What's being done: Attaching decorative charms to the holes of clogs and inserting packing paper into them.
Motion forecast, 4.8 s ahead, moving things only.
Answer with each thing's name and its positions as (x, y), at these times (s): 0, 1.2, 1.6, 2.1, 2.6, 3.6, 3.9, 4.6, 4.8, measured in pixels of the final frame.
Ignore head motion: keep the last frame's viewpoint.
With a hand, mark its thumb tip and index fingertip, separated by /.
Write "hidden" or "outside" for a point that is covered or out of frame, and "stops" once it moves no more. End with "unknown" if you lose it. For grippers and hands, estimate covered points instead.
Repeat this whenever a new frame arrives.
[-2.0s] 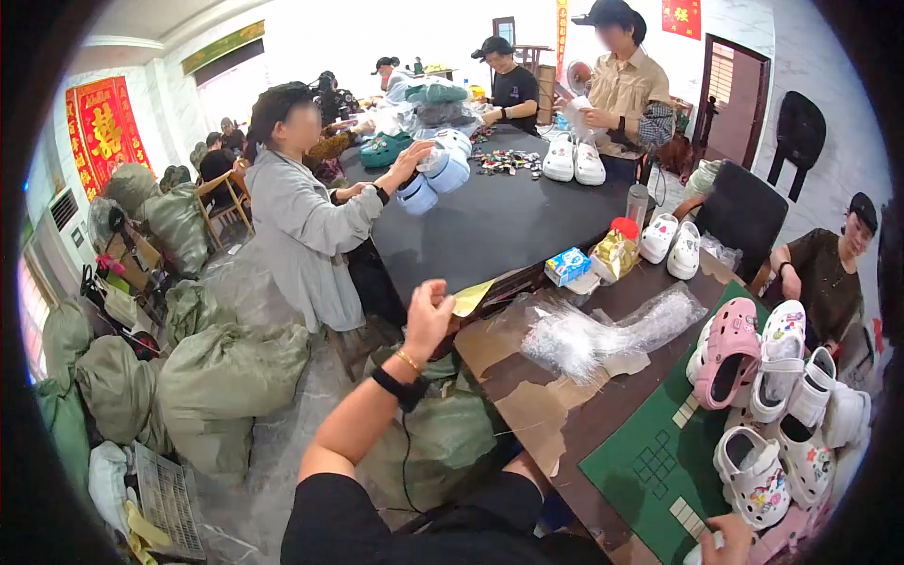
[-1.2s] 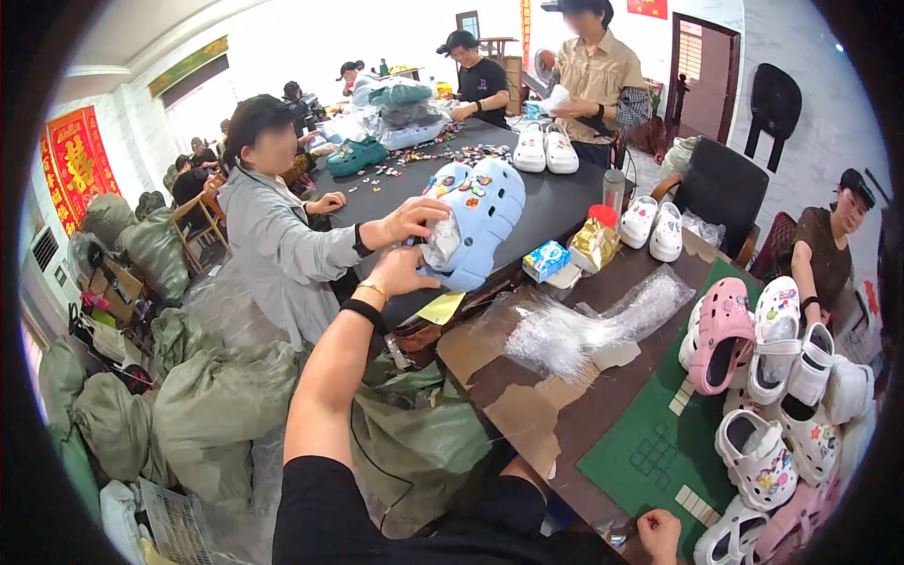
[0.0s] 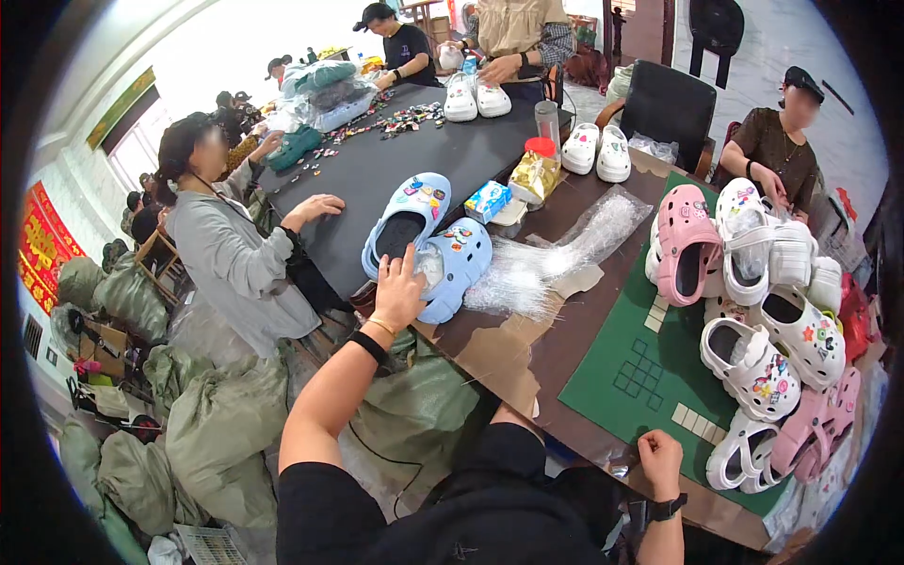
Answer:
pair of light blue clogs: (428, 250) (628, 387) (623, 403) (604, 382) (605, 382) (613, 372) stops
thin clear plastic tag fastener: hidden hidden hidden hidden (519, 305) (555, 332) (619, 428) (626, 460) (604, 463)
left hand: (417, 300)/(418, 284) (603, 410)/(624, 383) (564, 429)/(583, 384) (513, 352)/(513, 319) (511, 316)/(513, 311) (550, 340)/(546, 341) (603, 436)/(599, 429) (610, 421)/(635, 413) (605, 426)/(634, 413)
right hand: (643, 441)/(645, 443) (668, 433)/(665, 414) (657, 451)/(671, 431) (643, 431)/(656, 409) (643, 434)/(655, 411) (669, 429)/(677, 414) (630, 446)/(638, 427) (620, 470)/(617, 472) (600, 473)/(600, 473)

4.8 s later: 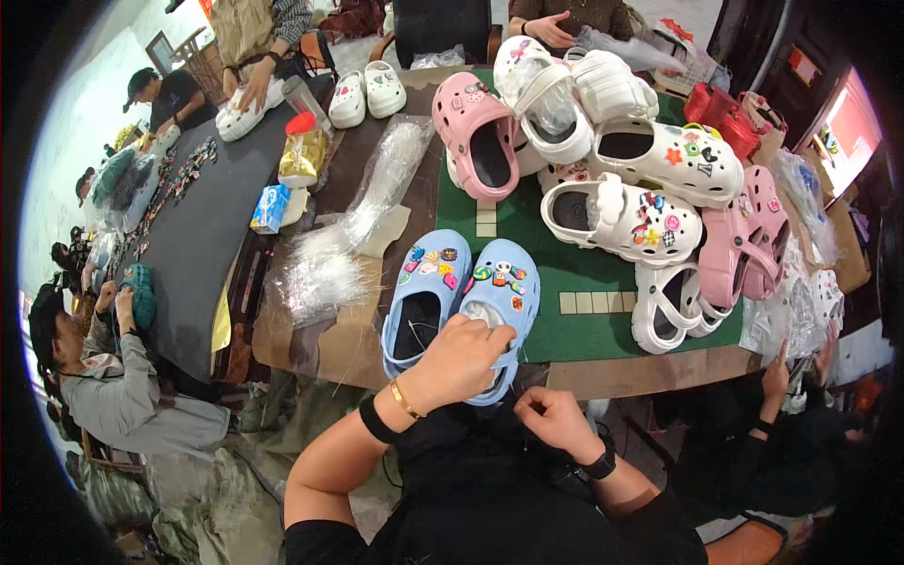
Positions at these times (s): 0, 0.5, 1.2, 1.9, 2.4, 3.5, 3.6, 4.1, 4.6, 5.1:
thin clear plastic tag fastener: (518, 395) (508, 357) (515, 344) (522, 329) (521, 334) (520, 346) (522, 343) (520, 348) stops
left hand: (487, 366)/(509, 338) (503, 342)/(508, 326) (519, 340)/(520, 333) (511, 343)/(510, 332) (511, 346)/(509, 338) (512, 351)/(512, 345) (513, 350)/(512, 342) (514, 352)/(518, 336) (510, 359)/(512, 343) (513, 364)/(510, 356)
right hand: (520, 408)/(521, 406) (509, 372)/(514, 375) (564, 357)/(567, 356) (531, 335)/(534, 316) (530, 338)/(531, 326) (523, 346)/(524, 341) (523, 349)/(524, 344) (523, 355)/(525, 350) stops

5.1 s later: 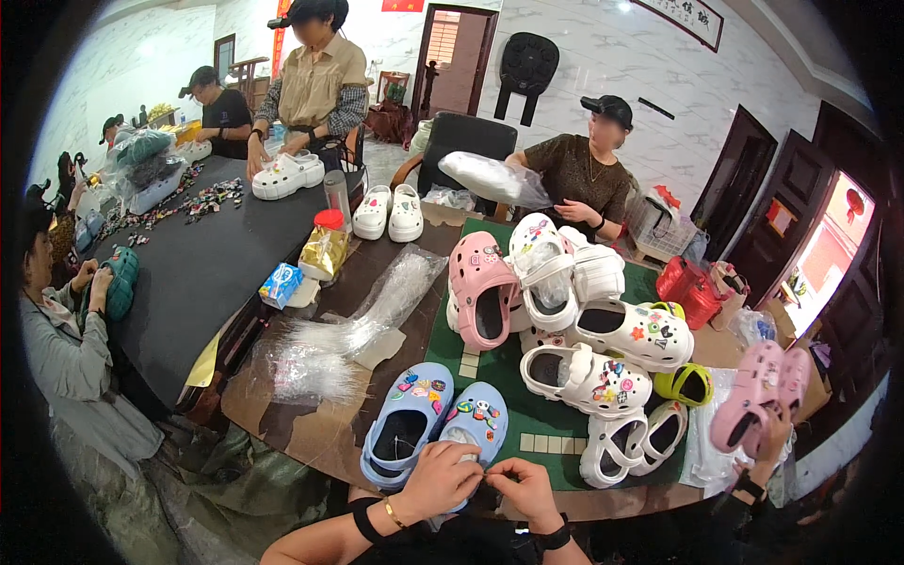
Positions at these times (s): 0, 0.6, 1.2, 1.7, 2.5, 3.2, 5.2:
pair of light blue clogs: (435, 427) (435, 427) (440, 435) (435, 429) (456, 462) (768, 373) (709, 385)
left hand: (478, 480)/(476, 474) (472, 480)/(474, 471) (366, 449)/(362, 438) (362, 450)/(363, 441) (361, 449)/(356, 438) (354, 453)/(349, 440) (370, 454)/(365, 442)
right hand: (490, 476)/(490, 473) (484, 473)/(486, 466) (429, 474)/(430, 445) (424, 483)/(414, 464) (491, 467)/(483, 455) (795, 379)/(803, 362) (698, 426)/(693, 423)

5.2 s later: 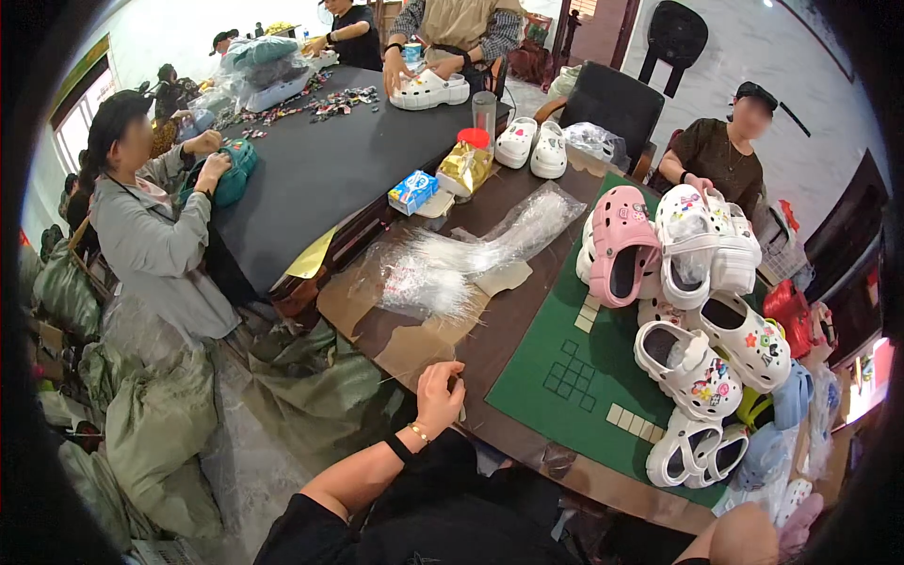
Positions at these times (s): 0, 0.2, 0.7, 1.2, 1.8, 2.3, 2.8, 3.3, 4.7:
pair of teal clogs: (229, 171) (229, 171) (229, 171) (229, 171) (229, 171) (229, 171) (416, 264) (416, 269) (546, 391)
crumpled white packing paper: hidden hidden hidden hidden hidden hidden (396, 278) (390, 290) (515, 421)
left hand: (460, 382)/(460, 368) (460, 383)/(460, 369) (460, 382)/(460, 368) (462, 384)/(461, 369) (415, 367)/(410, 363) (429, 325)/(425, 326) (372, 271)/(370, 261) (392, 268)/(392, 234) (547, 389)/(528, 375)
right hand: (766, 458)/(763, 452) (758, 458)/(755, 453) (734, 462)/(732, 458) (696, 467)/(695, 464) (602, 486)/(599, 483) (579, 450)/(576, 450) (578, 451)/(575, 448) (577, 450)/(573, 448) (586, 423)/(610, 403)

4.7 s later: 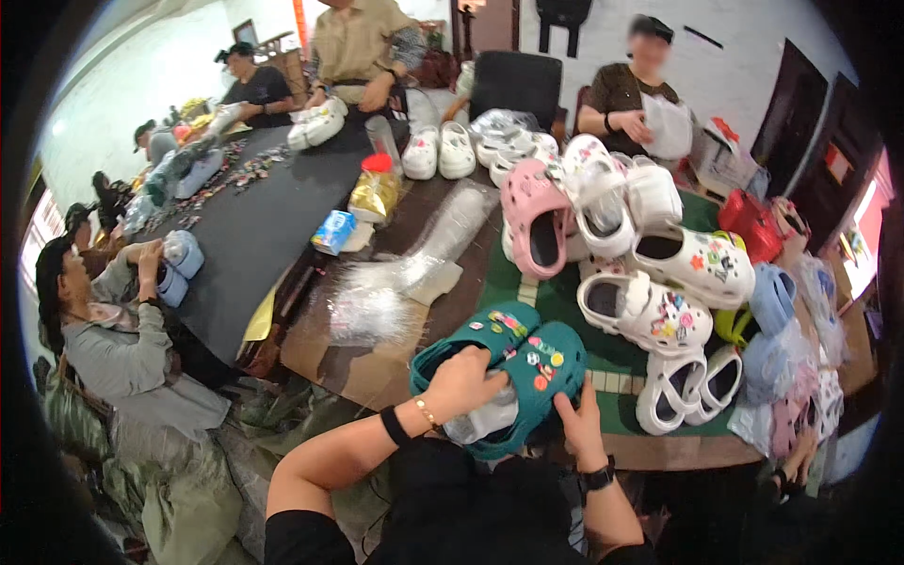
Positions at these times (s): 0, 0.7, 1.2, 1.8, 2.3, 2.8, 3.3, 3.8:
pair of teal clogs: (501, 379) (485, 353) (480, 355) stops
crumpled white packing paper: (484, 415) (506, 389) (504, 373) (505, 374) (500, 369) (520, 384) stops
left hand: (502, 376)/(481, 369) (496, 443)/(511, 432) (512, 399)/(515, 394) (507, 428)/(513, 414) (527, 417)/(523, 398) (505, 418)/(517, 368) (534, 368)/(538, 358) (520, 364)/(527, 340)
right hand: (558, 397)/(579, 371) (565, 374)/(570, 349) (558, 400)/(560, 387) (550, 423)/(555, 421) (551, 414)/(560, 387) (536, 408)/(542, 388) (536, 404)/(548, 373) (534, 406)/(545, 375)

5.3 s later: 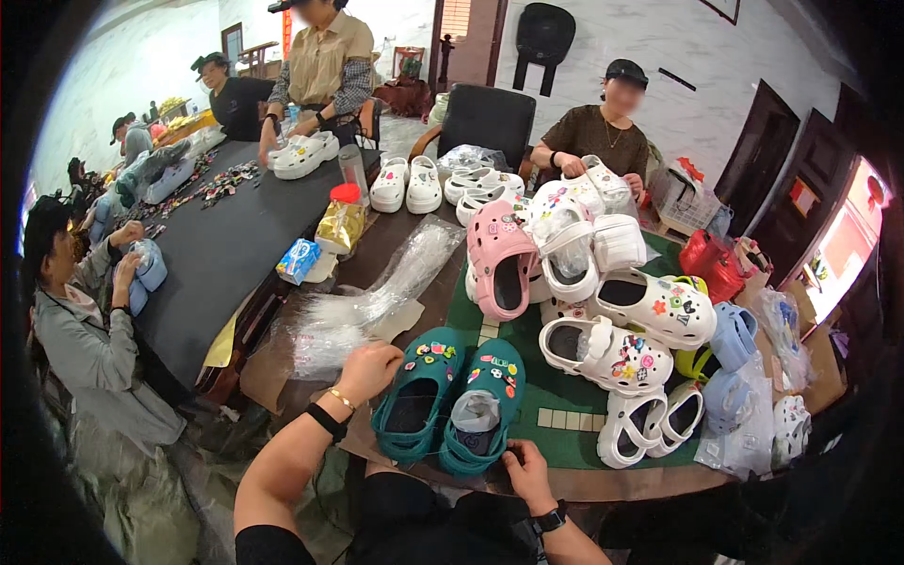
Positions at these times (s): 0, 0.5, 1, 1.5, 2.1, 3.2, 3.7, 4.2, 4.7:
thin clear plastic tag fastener: hidden (368, 327) (461, 419) (517, 462) (525, 452) (544, 450) hidden hidden hidden
left hand: (396, 353)/(395, 352) (362, 326)/(364, 323) (444, 421)/(449, 415) (372, 425)/(367, 423) (364, 389)/(361, 388) (413, 325)/(412, 311) (408, 450)/(423, 424) (424, 427)/(436, 396) (404, 431)/(388, 400)
right hand: (505, 455)/(508, 445) (519, 450)/(516, 442) (524, 445)/(526, 416) (532, 452)/(524, 458) (534, 451)/(525, 456) (551, 453)/(541, 457) (500, 460)/(493, 455) (495, 437)/(496, 428) (441, 440)/(435, 402)

